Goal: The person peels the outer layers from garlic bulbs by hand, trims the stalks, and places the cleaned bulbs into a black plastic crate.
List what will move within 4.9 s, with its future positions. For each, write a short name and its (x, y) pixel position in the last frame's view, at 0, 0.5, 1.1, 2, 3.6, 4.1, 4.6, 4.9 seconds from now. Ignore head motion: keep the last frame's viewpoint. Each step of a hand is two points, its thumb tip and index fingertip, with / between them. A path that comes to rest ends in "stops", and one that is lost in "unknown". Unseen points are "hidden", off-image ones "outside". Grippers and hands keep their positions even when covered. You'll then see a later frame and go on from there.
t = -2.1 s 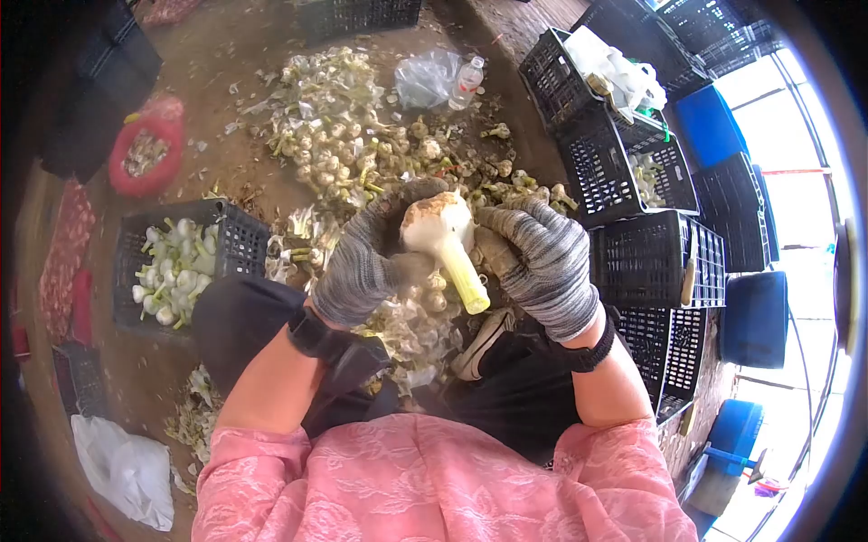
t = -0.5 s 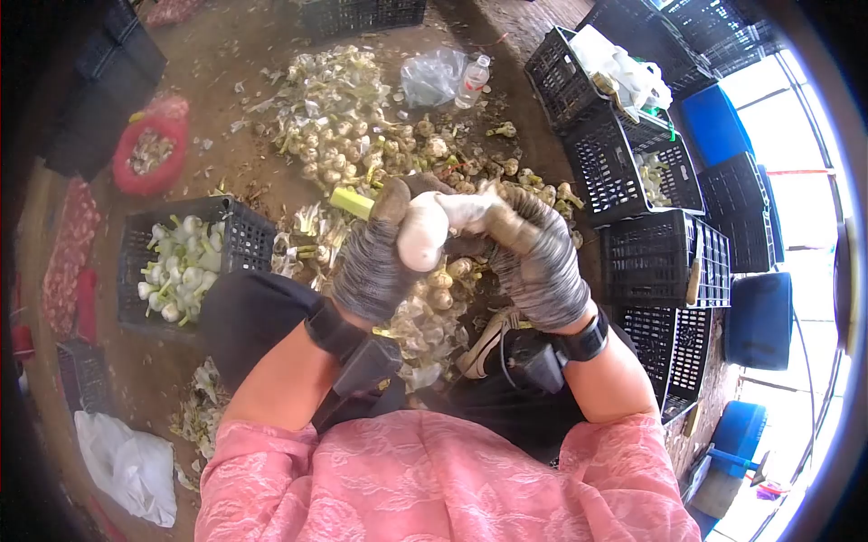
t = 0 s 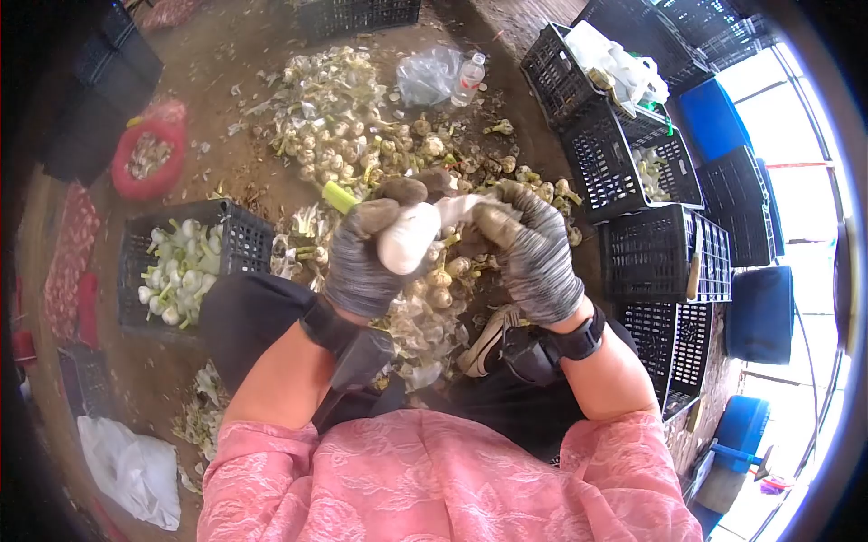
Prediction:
garlic bulb with stalk: (407, 236) (460, 231) (604, 396) hidden hidden hidden hidden hidden
garlic bulb with stalk: hidden hidden hidden (541, 278) (465, 266) (455, 212) (434, 206) (439, 220)
left hand: (388, 208)/(417, 185) (437, 232)/(437, 189) (436, 256)/(446, 243) (512, 248)/(508, 235) (491, 308)/(486, 221) (450, 227)/(489, 203) (450, 228)/(449, 184) (447, 249)/(452, 187)
right hand: (480, 220)/(473, 202) (472, 259)/(470, 183) (625, 393)/(613, 384) (555, 269)/(555, 267) (496, 256)/(491, 224) (523, 229)/(515, 184) (548, 209)/(521, 191) (571, 184)/(552, 171)

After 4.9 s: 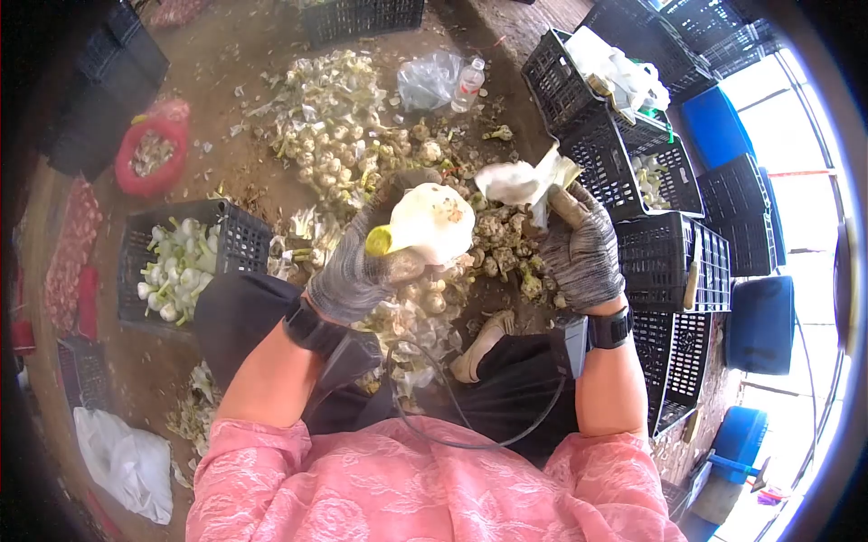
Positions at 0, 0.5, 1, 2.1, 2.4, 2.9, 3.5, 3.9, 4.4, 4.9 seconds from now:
garlic bulb with stalk: (430, 225) (441, 229) (444, 242) (475, 219) (467, 220) (476, 205) (485, 208) (465, 218) (460, 232) (461, 238)
left hand: (426, 254)/(436, 192) (453, 277)/(439, 186) (459, 289)/(452, 200) (450, 244)/(447, 191) (460, 254)/(453, 192) (454, 237)/(454, 200) (421, 199)/(433, 188) (475, 265)/(453, 192) (474, 267)/(453, 200) (444, 251)/(465, 210)
right hand: (557, 190)/(539, 177) (479, 250)/(489, 225) (499, 234)/(504, 225) (494, 238)/(487, 189) (491, 245)/(483, 197) (496, 227)/(498, 190) (517, 211)/(501, 186) (484, 234)/(491, 198) (492, 246)/(491, 226) (506, 237)/(504, 218)

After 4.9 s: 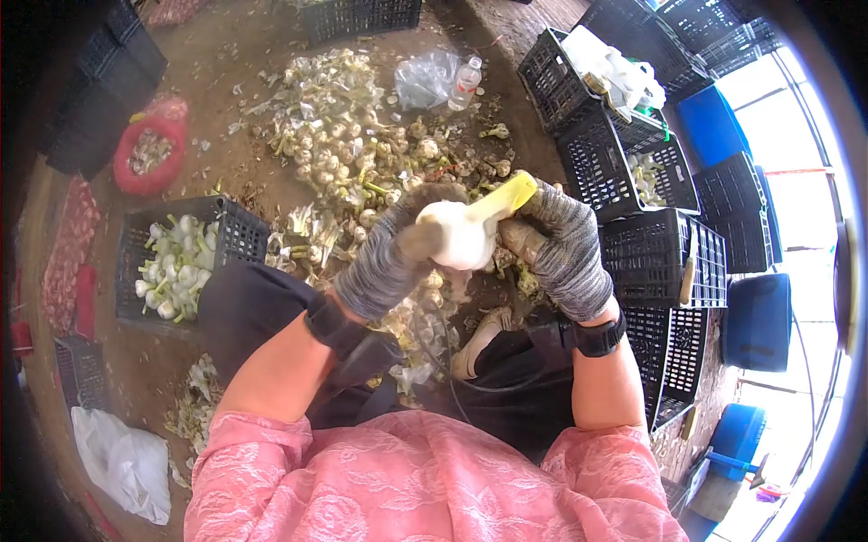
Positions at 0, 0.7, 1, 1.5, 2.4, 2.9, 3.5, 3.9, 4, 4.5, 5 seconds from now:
garlic bulb with stalk: (458, 233) (443, 208) (437, 204) (437, 229) (418, 201) (428, 217) (437, 224) (423, 219) (421, 219) (419, 233) (384, 209)
left hand: (444, 239)/(463, 202) (412, 184)/(446, 181) (454, 232)/(435, 171) (388, 243)/(450, 218) (438, 246)/(430, 175) (451, 241)/(439, 182) (456, 269)/(467, 204) (434, 236)/(441, 209) (422, 217)/(436, 198) (412, 222)/(422, 180) (347, 178)/(381, 162)
right hand: (504, 228)/(502, 209) (483, 234)/(478, 203) (479, 237)/(469, 213) (566, 187)/(519, 175) (469, 318)/(450, 282) (464, 244)/(469, 234) (495, 208)/(485, 197) (448, 244)/(462, 223) (451, 243)/(460, 228) (465, 227)/(455, 206) (498, 200)/(481, 188)

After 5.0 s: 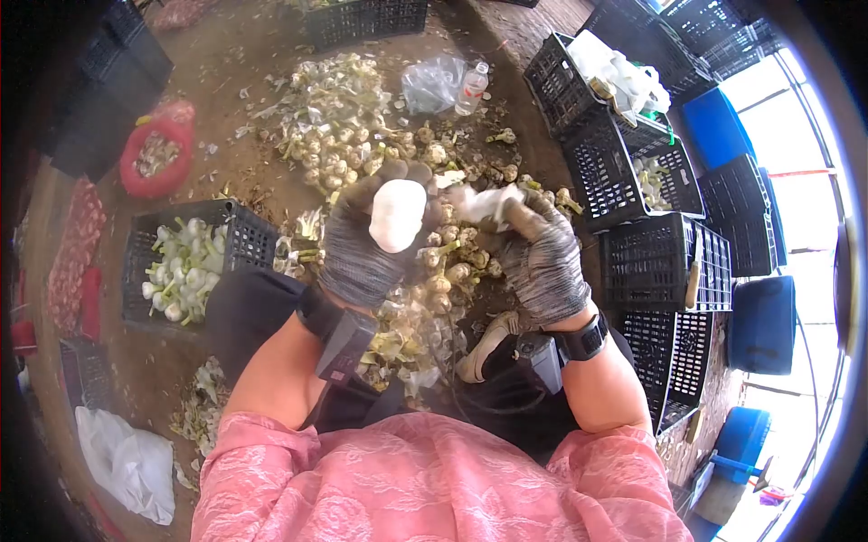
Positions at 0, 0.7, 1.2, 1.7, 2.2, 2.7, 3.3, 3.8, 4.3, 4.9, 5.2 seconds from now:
garlic bulb with stalk: (397, 215) (609, 242) hidden hidden hidden hidden hidden hidden hidden hidden hidden
garlic bulb with stalk: hidden hidden hidden hidden (462, 232) (439, 235) (429, 209) (423, 228) (429, 221) (429, 216) (441, 227)
left hand: (361, 185)/(394, 169) (400, 177)/(414, 154) (334, 130)/(333, 179) (398, 184)/(397, 155) (496, 283)/(479, 197) (468, 277)/(443, 203) (440, 222)/(451, 191) (387, 183)/(474, 217) (431, 240)/(448, 199) (439, 249)/(428, 184) (451, 252)/(439, 187)
right hand: (509, 208)/(492, 196) (596, 242)/(602, 238) (523, 294)/(533, 285) (479, 250)/(483, 242) (499, 230)/(511, 190) (468, 234)/(467, 203) (488, 230)/(477, 198) (509, 227)/(485, 193) (523, 211)/(497, 199) (465, 270)/(468, 235) (475, 241)/(486, 221)

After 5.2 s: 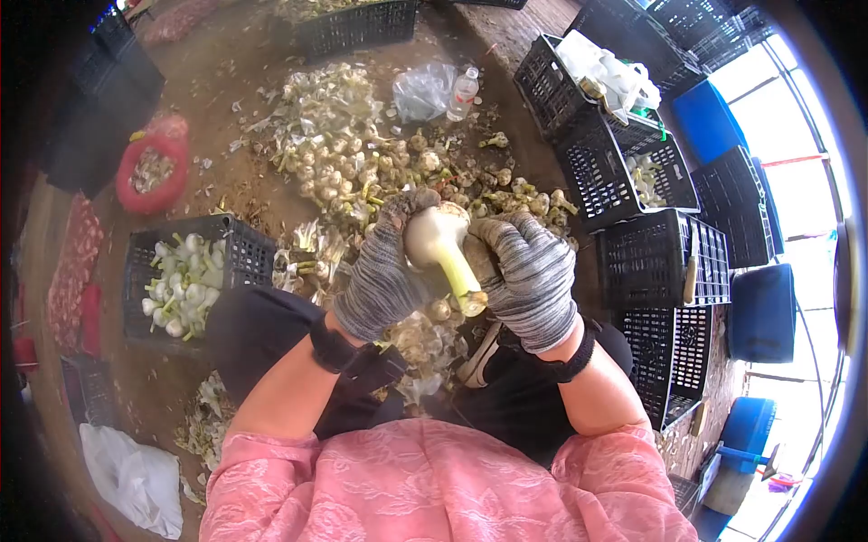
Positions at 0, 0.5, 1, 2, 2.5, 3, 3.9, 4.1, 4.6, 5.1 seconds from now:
garlic bulb with stalk: (438, 237) (440, 244) (441, 277) (419, 231) (416, 233) (483, 229) (610, 249) hidden hidden hidden
left hand: (449, 262)/(435, 197) (430, 284)/(436, 223) (444, 295)/(455, 229) (371, 231)/(430, 206) (407, 205)/(427, 204) (474, 276)/(455, 206) (405, 246)/(400, 230) (356, 215)/(358, 206) (339, 175)/(340, 151) (438, 258)/(408, 184)
right hand: (472, 250)/(482, 230) (509, 239)/(509, 213) (482, 297)/(486, 261) (519, 220)/(517, 211) (475, 273)/(481, 238) (513, 184)/(494, 190) (615, 241)/(618, 234) (636, 317)/(637, 309) (389, 280)/(387, 264) (453, 188)/(440, 173)

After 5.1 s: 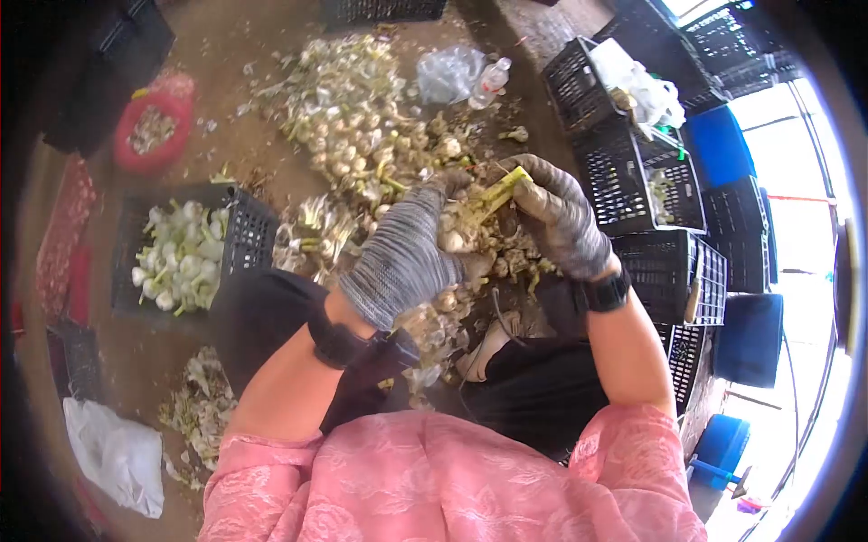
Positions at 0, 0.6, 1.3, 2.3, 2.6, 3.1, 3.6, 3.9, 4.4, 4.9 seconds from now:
garlic bulb with stalk: (465, 225) (499, 256) (491, 257) (485, 244) (477, 220) (444, 231) (487, 242) (483, 249) (486, 246) (489, 232)
left hand: (486, 264)/(462, 179) (521, 301)/(504, 225) (475, 216)/(535, 244) (422, 288)/(465, 296) (478, 222)/(490, 208) (386, 199)/(432, 199) (512, 268)/(493, 200) (468, 235)/(494, 200) (466, 198)/(497, 215) (480, 211)/(489, 195)
right hand: (515, 194)/(495, 173) (520, 260)/(512, 241) (541, 265)/(532, 237) (612, 216)/(593, 198) (610, 245)/(579, 218) (497, 325)/(488, 292) (518, 274)/(519, 264) (546, 235)/(551, 228) (527, 261)/(524, 251) (523, 247)/(527, 216)

